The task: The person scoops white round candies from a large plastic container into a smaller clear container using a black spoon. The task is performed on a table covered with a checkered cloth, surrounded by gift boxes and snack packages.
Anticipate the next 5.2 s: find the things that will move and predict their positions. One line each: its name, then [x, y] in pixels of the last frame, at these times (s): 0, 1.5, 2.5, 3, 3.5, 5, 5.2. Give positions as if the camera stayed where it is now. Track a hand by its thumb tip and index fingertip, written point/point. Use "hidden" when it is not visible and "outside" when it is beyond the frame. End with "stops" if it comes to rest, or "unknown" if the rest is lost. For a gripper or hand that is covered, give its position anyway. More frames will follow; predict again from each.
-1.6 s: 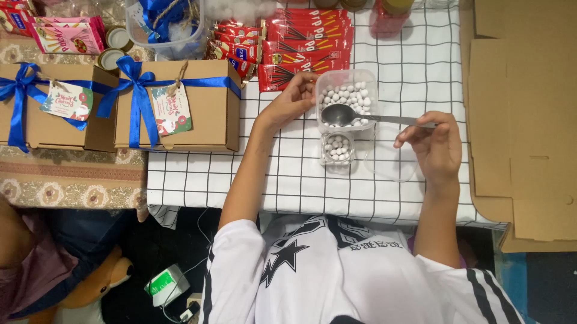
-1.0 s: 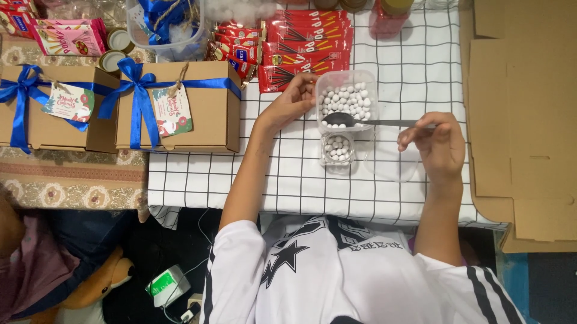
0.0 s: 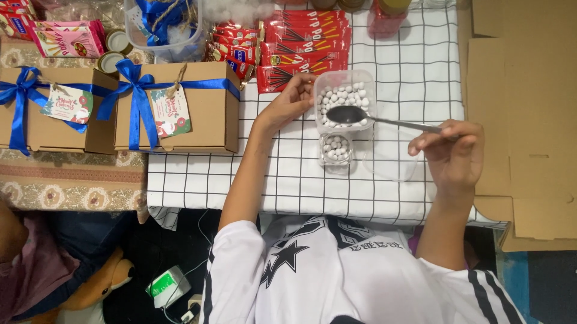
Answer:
dark metal spoon: [386, 121] [387, 130] [375, 121] [382, 117] [385, 137] [359, 120] [359, 119]
right hand: [470, 141]/[446, 134] [475, 138]/[450, 134] [442, 128]/[412, 123] [459, 124]/[432, 118] [466, 144]/[436, 139] [393, 145]/[379, 136] [383, 145]/[371, 137]

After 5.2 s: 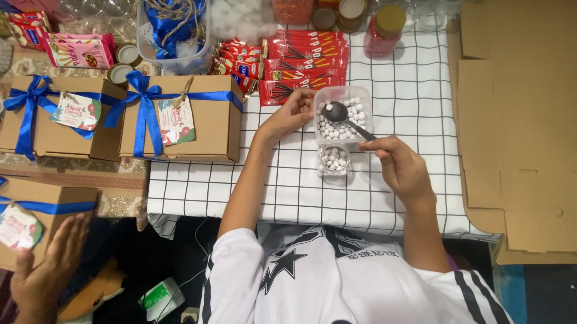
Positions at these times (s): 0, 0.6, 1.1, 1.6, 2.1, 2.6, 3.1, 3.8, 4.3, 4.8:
dark metal spoon: [357, 129] [362, 125] [390, 149] [401, 165] [361, 123] [368, 127] [382, 143] [377, 170] [363, 138] [350, 135]
right hand: [380, 153]/[368, 146] [415, 145]/[396, 145] [465, 170]/[442, 171] [455, 195]/[441, 183] [385, 136]/[372, 132] [414, 147]/[396, 149] [450, 160]/[430, 164] [449, 169]/[427, 167] [398, 161]/[386, 155] [374, 157]/[365, 152]

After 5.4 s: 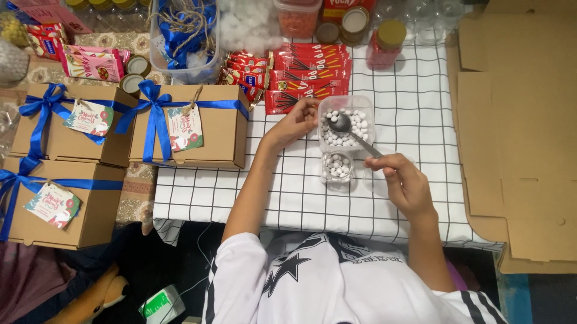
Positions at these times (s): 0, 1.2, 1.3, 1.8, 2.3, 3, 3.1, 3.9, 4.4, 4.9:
dark metal spoon: [358, 140] [392, 171] [391, 177] [391, 168] [362, 129] [362, 136] [366, 137] [389, 175] [385, 147] [379, 127]
right hand: [385, 170]/[372, 163] [462, 194]/[439, 191] [454, 200]/[432, 195] [465, 186]/[441, 175] [380, 142]/[375, 141] [409, 158]/[393, 159] [417, 160]/[401, 161] [446, 191]/[425, 190] [440, 162]/[422, 156] [411, 130]/[400, 133]

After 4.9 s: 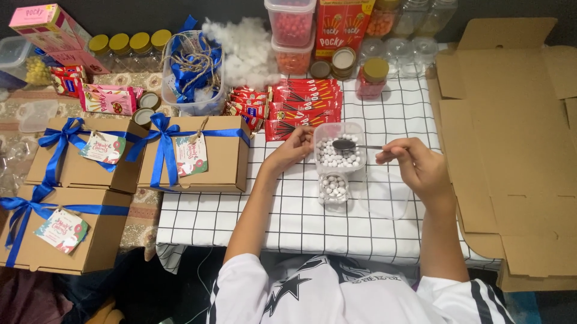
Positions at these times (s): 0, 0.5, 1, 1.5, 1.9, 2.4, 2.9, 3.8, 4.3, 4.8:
right hand: [396, 149]/[387, 152] [398, 148]/[389, 150] [404, 140]/[392, 144] [405, 145]/[395, 147] [417, 155]/[404, 154] [423, 160]/[409, 158] [428, 162]/[413, 159] stops

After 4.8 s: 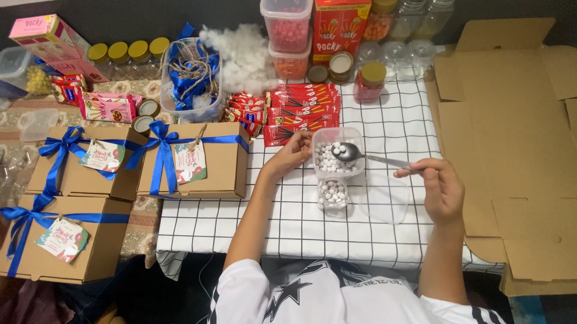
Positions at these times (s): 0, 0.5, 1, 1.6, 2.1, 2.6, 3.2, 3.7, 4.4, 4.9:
dark metal spoon: [372, 158] [376, 196] [384, 166] [354, 151] [366, 157] [372, 153] [378, 149] [373, 160] [357, 149] [368, 148]
right hand: [431, 170]/[413, 168] [425, 200]/[409, 196] [399, 194]/[413, 192] [370, 164]/[361, 160] [405, 148]/[392, 158] [425, 139]/[408, 149] [436, 129]/[417, 140] [438, 163]/[412, 165] [404, 136]/[388, 144] [424, 133]/[405, 141]

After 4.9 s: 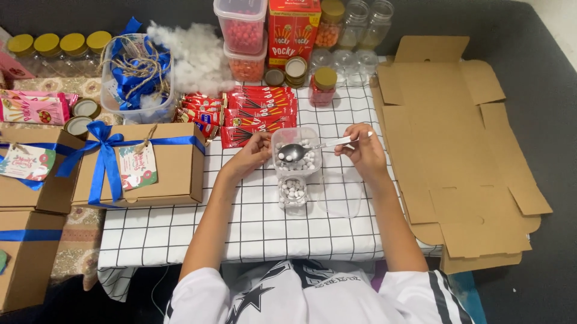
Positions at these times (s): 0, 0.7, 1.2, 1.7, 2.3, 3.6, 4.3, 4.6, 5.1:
dark metal spoon: [321, 146] [327, 162] [316, 142] [312, 141] [310, 144] [325, 152] [311, 143] [311, 145] [318, 146]
right hand: [369, 130]/[354, 138] [383, 159]/[361, 162] [348, 141]/[335, 143] [347, 134]/[334, 139] [352, 129]/[338, 137] [381, 145]/[360, 150] [347, 137]/[333, 142] [352, 133]/[338, 140] [361, 131]/[347, 137]

